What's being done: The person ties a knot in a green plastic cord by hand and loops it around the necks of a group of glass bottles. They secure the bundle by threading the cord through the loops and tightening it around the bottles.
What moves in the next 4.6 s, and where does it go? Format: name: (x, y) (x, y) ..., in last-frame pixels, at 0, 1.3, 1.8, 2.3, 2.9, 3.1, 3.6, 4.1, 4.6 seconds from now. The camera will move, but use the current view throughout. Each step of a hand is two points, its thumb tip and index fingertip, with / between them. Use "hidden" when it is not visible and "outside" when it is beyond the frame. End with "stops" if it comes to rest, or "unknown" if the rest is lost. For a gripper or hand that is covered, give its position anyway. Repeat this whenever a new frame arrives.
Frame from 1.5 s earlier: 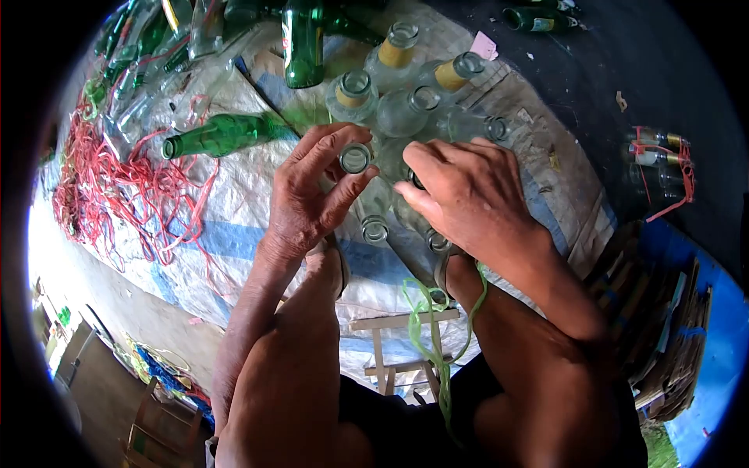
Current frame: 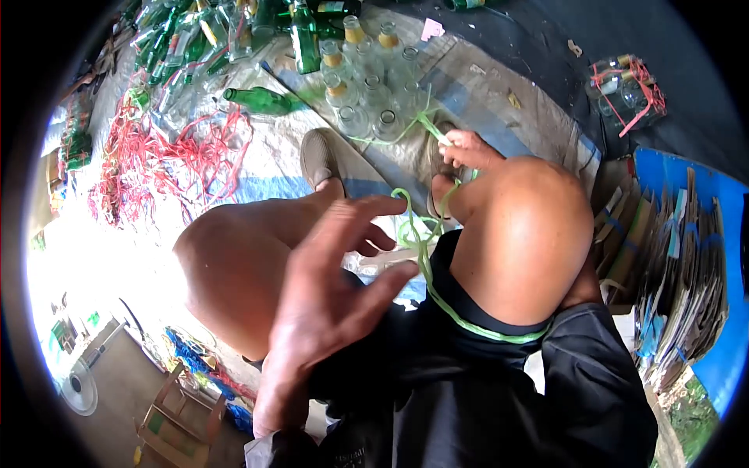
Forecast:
green plastic cord: (426, 260) (714, 281) (699, 260) (681, 243) (534, 234) (515, 230) (426, 119) (428, 111) (429, 106)
left hand: (404, 274)/(390, 201) (694, 266)/(704, 254) (664, 194)/(661, 179) (681, 267)/(673, 252) (546, 128)/(539, 111) (441, 150)/(444, 146) (426, 151)/(422, 143) (432, 138)/(409, 112) (429, 121)/(398, 97)
right hand: (447, 174)/(446, 148) (717, 327)/(718, 304) (709, 351)/(715, 335) (642, 267)/(664, 240) (543, 263)/(545, 260) (525, 247)/(533, 237) (429, 143)/(435, 123) (442, 132)/(449, 137) (448, 118)/(452, 120)

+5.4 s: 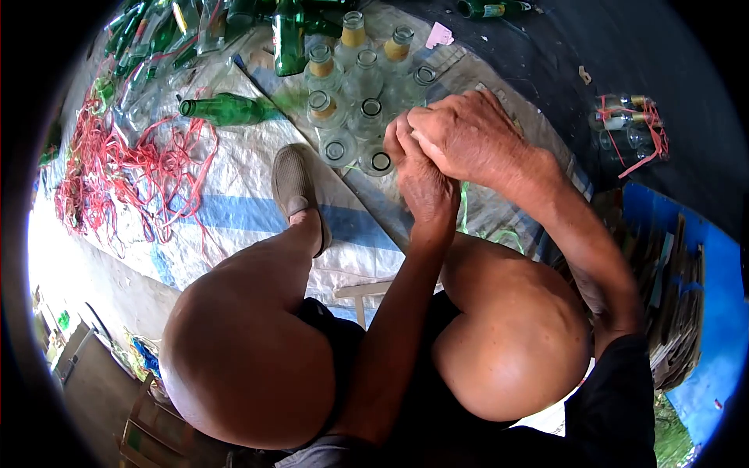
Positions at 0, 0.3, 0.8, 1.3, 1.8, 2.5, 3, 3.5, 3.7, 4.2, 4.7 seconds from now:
green plastic cord: (463, 201) (460, 184) (457, 165) (463, 177) (557, 258) (452, 126) (448, 136) (441, 146) (441, 149) (494, 178) (524, 158)
left hand: (449, 142)/(405, 113) (437, 140)/(406, 114) (429, 138)/(408, 113) (432, 136)/(414, 114) (450, 144)/(422, 118) (436, 146)/(409, 119) (444, 187)/(453, 157) (447, 187)/(455, 161) (449, 188)/(453, 174) (437, 185)/(441, 173) (427, 184)/(431, 175)
right hand: (421, 132)/(434, 132) (416, 115)/(430, 114) (425, 106)/(442, 107) (439, 111)/(448, 121) (447, 155)/(452, 153) (450, 160)/(448, 153) (449, 171)/(447, 156) (466, 191)/(464, 186) (481, 189)/(484, 186) (544, 185)/(545, 184) (593, 147)/(596, 156)

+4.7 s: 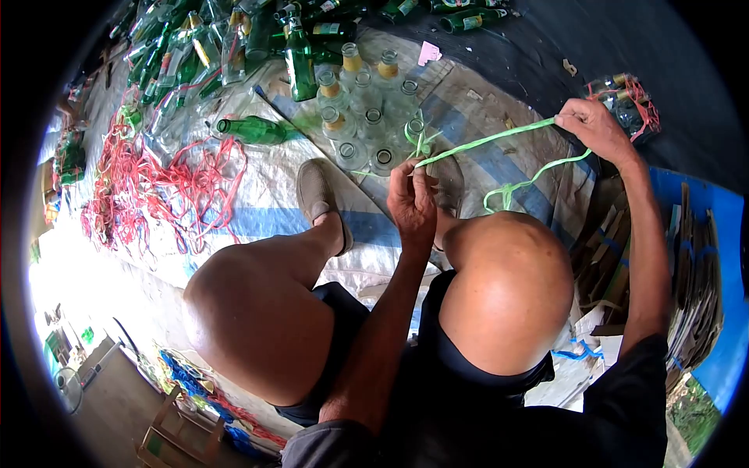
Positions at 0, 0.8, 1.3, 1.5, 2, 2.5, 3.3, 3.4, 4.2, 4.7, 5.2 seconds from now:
green plastic cord: (497, 137) (374, 71) (319, 108) (312, 113) (308, 125) (320, 106) (319, 76) (320, 72) (364, 49) (418, 73) (421, 91)
left hand: (419, 169)/(423, 163) (386, 177)/(396, 170) (363, 180)/(375, 174) (359, 181)/(371, 176) (358, 181)/(368, 177) (355, 175)/(366, 173) (353, 173)/(366, 170) (354, 173)/(366, 171) (354, 162)/(365, 161) (419, 160)/(407, 145) (417, 136)/(400, 124)
right hand: (558, 118)/(565, 125) (393, 39)/(398, 37) (309, 66)/(316, 61) (297, 76)/(304, 70) (283, 91)/(292, 80) (319, 68)/(330, 53) (344, 35)/(352, 30) (341, 37)/(350, 31) (409, 55)/(415, 61) (441, 89)/(446, 97) (435, 111)/(438, 114)

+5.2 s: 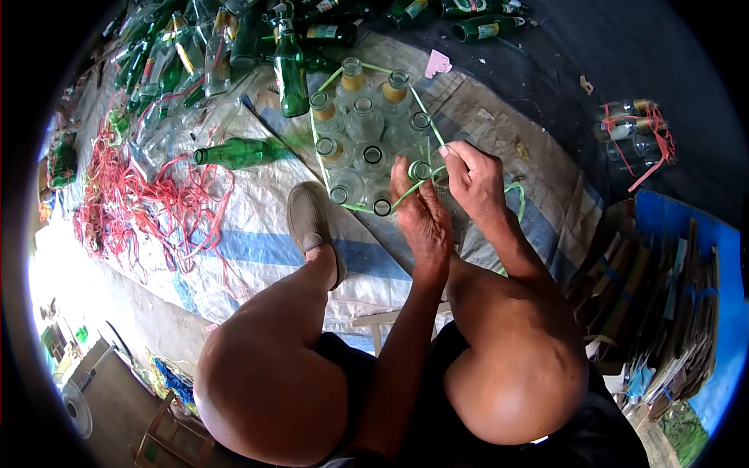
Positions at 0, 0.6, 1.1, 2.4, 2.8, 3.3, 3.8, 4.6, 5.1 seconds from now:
green plastic cord: (431, 123) (431, 138) (440, 142) (422, 152) (418, 114) (461, 201) (469, 197) (428, 169) (432, 175)
left hand: (423, 179)/(404, 162) (418, 179)/(400, 161) (417, 179)/(402, 161) (423, 185)/(401, 161) (429, 190)/(419, 182) (414, 180)/(407, 166) (418, 181)/(402, 160) (420, 179)/(407, 162) (422, 186)/(405, 170)
right hand: (447, 151)/(450, 154) (441, 172)/(440, 168) (457, 177)/(456, 160) (424, 208)/(424, 203) (408, 196)/(406, 193) (404, 175)/(400, 160) (408, 156)/(410, 144) (440, 183)/(446, 187) (439, 206)/(449, 207)

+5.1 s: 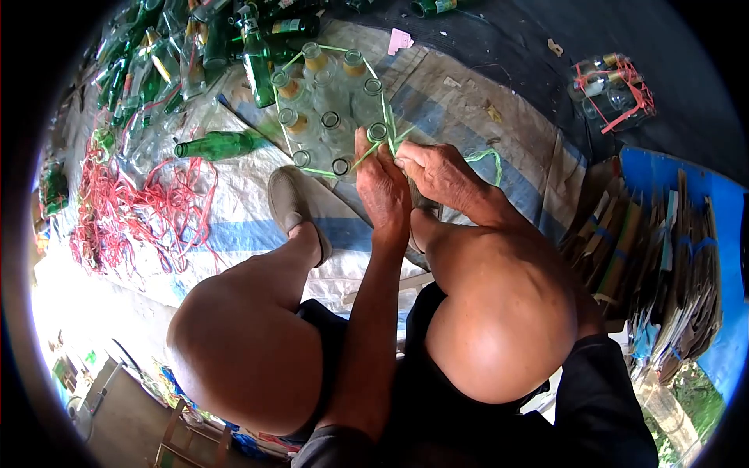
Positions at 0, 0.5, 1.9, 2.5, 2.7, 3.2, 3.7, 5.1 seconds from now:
green plastic cord: (391, 135) (395, 144) (526, 219) (391, 149) (362, 160) (324, 173) (327, 173) (351, 138)
left hand: (383, 147)/(367, 136) (396, 164)/(404, 163) (375, 163)/(376, 162) (371, 163)/(372, 165) (366, 163)/(367, 167) (359, 169)/(359, 174) (352, 171)/(362, 179) (358, 164)/(375, 163)
right hand: (401, 162)/(411, 163) (404, 181)/(405, 182) (616, 225)/(611, 217) (464, 155)/(455, 146) (374, 138)/(356, 138) (367, 164)/(368, 159) (359, 149)/(356, 150) (343, 110)/(344, 101)

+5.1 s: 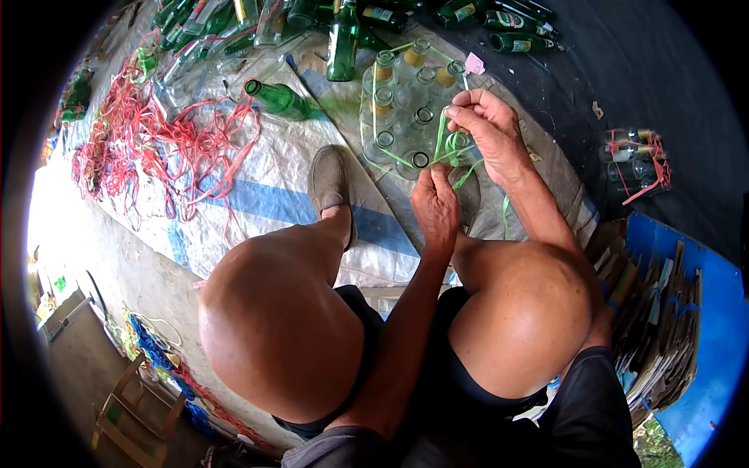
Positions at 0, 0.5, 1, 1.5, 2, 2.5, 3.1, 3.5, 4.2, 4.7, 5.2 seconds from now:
green plastic cord: (442, 138) (439, 135) (434, 149) (411, 164) (417, 128) (433, 151) (435, 147) stops
left hand: (436, 164)/(448, 168) (438, 165)/(450, 170) (441, 160)/(453, 176) (444, 161)/(455, 175) (441, 164)/(452, 175) (438, 177)/(446, 182) (436, 189)/(439, 189) (434, 178)/(431, 188) (418, 144)/(406, 149) (416, 149)/(407, 150) (410, 156)/(409, 157)
right hand: (453, 112)/(453, 105) (445, 118)/(429, 103) (434, 123)/(412, 106) (436, 124)/(408, 109) (427, 121)/(409, 113) (440, 132)/(413, 105) (447, 153)/(421, 112) (450, 153)/(422, 114) (447, 154)/(421, 115) (446, 152)/(422, 115) (440, 151)/(422, 114)

